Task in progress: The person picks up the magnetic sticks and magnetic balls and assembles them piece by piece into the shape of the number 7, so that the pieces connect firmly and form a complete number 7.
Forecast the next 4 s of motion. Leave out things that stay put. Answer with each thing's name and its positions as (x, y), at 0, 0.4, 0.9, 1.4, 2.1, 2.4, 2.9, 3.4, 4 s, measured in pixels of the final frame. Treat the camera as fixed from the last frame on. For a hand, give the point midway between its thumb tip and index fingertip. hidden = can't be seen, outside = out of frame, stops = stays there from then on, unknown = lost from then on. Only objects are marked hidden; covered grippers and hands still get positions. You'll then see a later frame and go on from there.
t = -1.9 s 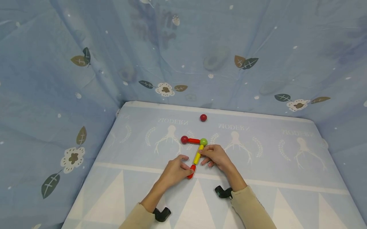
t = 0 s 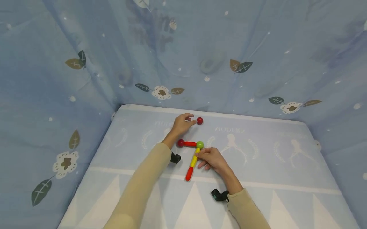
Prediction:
red magnetic ball: (200, 120) (200, 120) (200, 120) (199, 121) (182, 157) (182, 166) (182, 178) (183, 182) (185, 182)
left hand: (194, 119) (197, 120) (198, 120) (198, 121) (181, 158) (181, 168) (180, 179) (182, 184) (184, 185)

